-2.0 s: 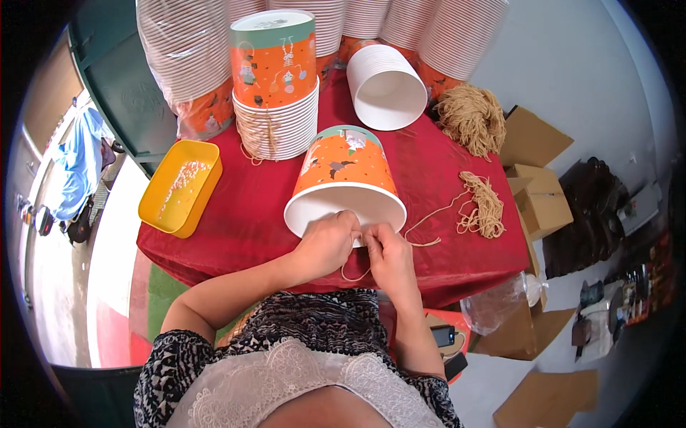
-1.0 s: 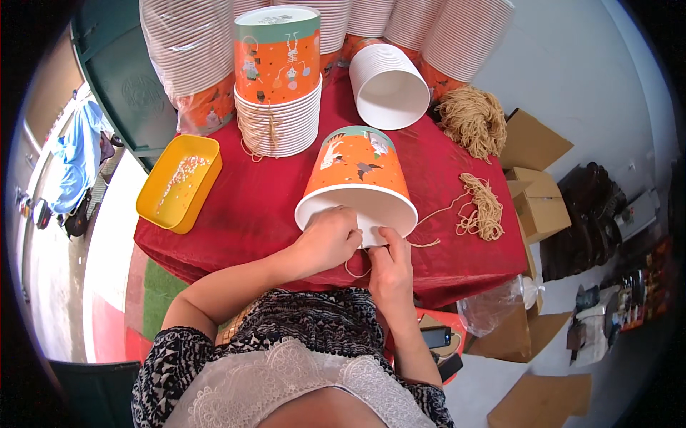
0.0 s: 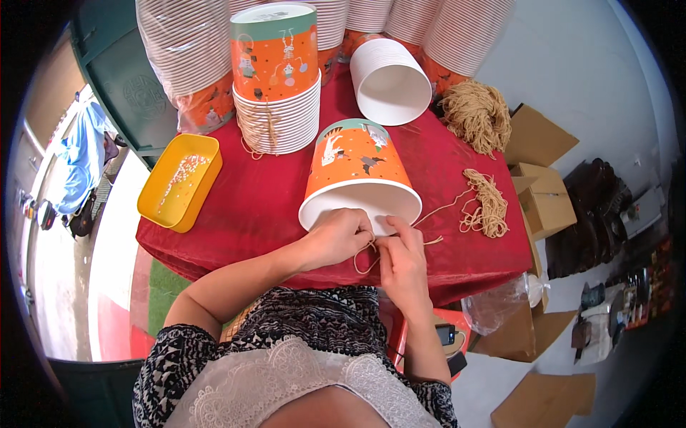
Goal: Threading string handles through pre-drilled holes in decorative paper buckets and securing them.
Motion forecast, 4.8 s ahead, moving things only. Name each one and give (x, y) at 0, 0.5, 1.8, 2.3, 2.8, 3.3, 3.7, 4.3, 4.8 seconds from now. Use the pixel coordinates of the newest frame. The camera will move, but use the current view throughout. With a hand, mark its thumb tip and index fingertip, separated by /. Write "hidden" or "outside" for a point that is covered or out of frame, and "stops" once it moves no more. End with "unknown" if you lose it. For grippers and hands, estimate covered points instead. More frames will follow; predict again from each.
orange Halloween paper bucket: (359, 178) (357, 177) (357, 177) (353, 177) (355, 177) (354, 176) (348, 176) stops
piece of tan twine: (413, 227) (409, 229) (395, 248) (401, 238) (422, 241) (425, 240) (417, 241) stops
left hand: (369, 234)/(364, 236) (373, 230)/(364, 237) (369, 227)/(367, 232) (365, 226)/(365, 232) (365, 234)/(365, 233) (366, 234)/(365, 233) (366, 230)/(363, 232) (361, 220)/(366, 227) (354, 227)/(359, 221)
right hand: (382, 249)/(380, 240) (375, 243)/(386, 227) (379, 274)/(383, 270) (401, 253)/(405, 246) (376, 243)/(378, 238) (384, 237)/(390, 231) (373, 239)/(377, 234) (369, 233)/(372, 231) (371, 232)/(374, 231)

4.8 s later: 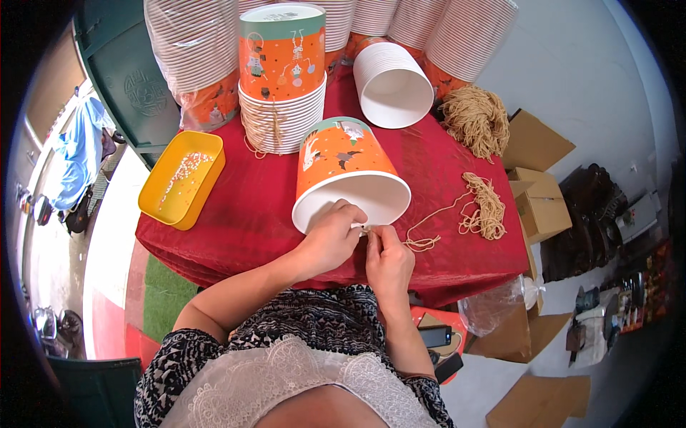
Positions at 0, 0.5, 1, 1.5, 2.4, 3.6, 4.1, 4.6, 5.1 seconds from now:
orange Halloween paper bucket: (349, 172) (349, 173) (349, 173) (348, 173) (349, 172) (351, 173) (365, 160) (360, 196) (343, 171)
piece of tan twine: (417, 242) (416, 241) (416, 241) (417, 240) (416, 240) (418, 232) (454, 208) (471, 204) (438, 176)
left hand: (355, 227)/(361, 222) (357, 234)/(354, 233) (356, 231)/(354, 232) (357, 232)/(356, 232) (356, 234)/(355, 234) (356, 226)/(351, 228) (313, 219)/(298, 237) (313, 224)/(380, 153) (304, 207)/(329, 110)
right hand: (372, 233)/(375, 231) (369, 233)/(374, 229) (368, 239)/(368, 233) (368, 238)/(369, 234) (369, 236)/(370, 234) (383, 230)/(388, 233) (413, 212)/(418, 191) (416, 187)/(416, 164) (465, 214)/(466, 212)

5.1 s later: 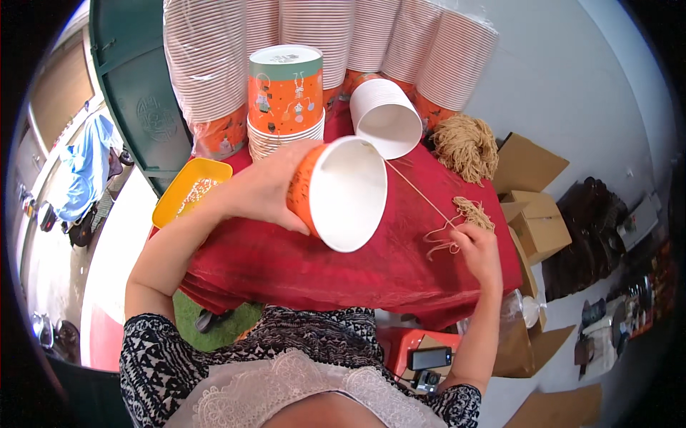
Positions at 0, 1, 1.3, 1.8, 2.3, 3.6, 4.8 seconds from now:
orange Halloween paper bucket: (338, 194) (331, 203) (328, 202) (328, 202) (328, 202) (333, 203) (340, 177)
piece of tan twine: (429, 201) (390, 211) (379, 203) (370, 199) (376, 201) (377, 206) (385, 188)
left hand: (305, 228)/(327, 143) (309, 241)/(303, 172) (281, 228)/(266, 164) (325, 277)/(325, 247) (327, 277)/(324, 272) (330, 224)/(351, 218) (338, 227)/(332, 227)
right hand: (455, 235)/(456, 233) (457, 259)/(446, 261) (390, 247)/(391, 209) (371, 247)/(364, 203) (336, 276)/(337, 268) (344, 247)/(350, 253) (361, 232)/(365, 224)

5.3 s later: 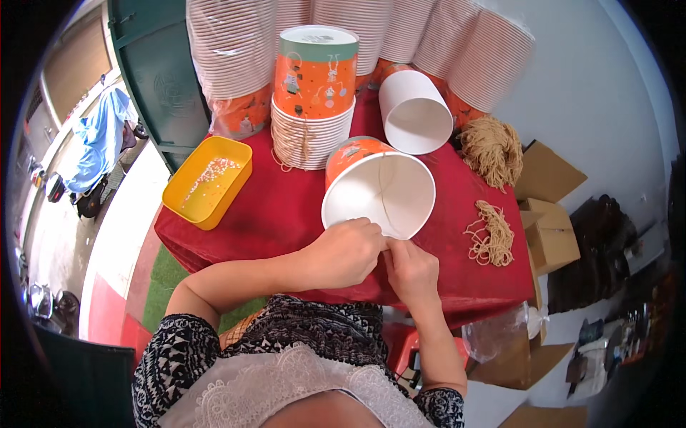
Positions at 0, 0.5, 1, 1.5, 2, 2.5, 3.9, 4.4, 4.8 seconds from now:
piece of tan twine: (385, 209) (382, 226) (374, 225) (403, 228) (383, 219) (380, 241) (383, 242) stops
left hand: (371, 256)/(371, 250) (374, 251)/(369, 253) (384, 242)/(379, 248) (388, 248)/(385, 248) (393, 253)/(388, 245) (383, 246)/(382, 246) (386, 250)/(384, 250) stops
right hand: (389, 247)/(391, 244) (387, 257)/(387, 251) (388, 257)/(390, 251) (409, 264)/(409, 249) (398, 243)/(394, 230) (404, 256)/(406, 248) (394, 259)/(397, 255) (393, 263)/(395, 259) (399, 266)/(406, 264)

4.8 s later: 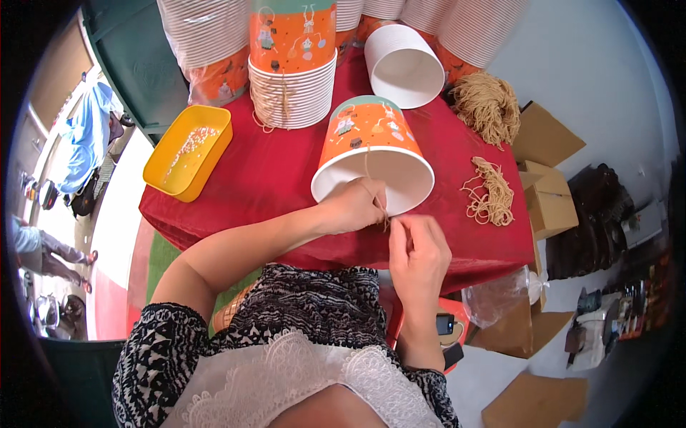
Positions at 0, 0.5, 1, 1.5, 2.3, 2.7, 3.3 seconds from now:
piece of tan twine: (379, 201) (335, 200) (323, 210) (318, 218) (347, 221) stops
left hand: (379, 214)/(376, 210) (380, 214)/(377, 212) (379, 211)/(376, 208) (383, 207)/(377, 206) (372, 210)/(377, 197) (372, 212)/(375, 201) (371, 201)/(369, 200)
right hand: (392, 225)/(398, 223) (305, 259)/(310, 221) (350, 248)/(352, 234) (394, 209)/(394, 198) (391, 210)/(389, 193) (388, 211)/(384, 201) (385, 217)/(388, 214)

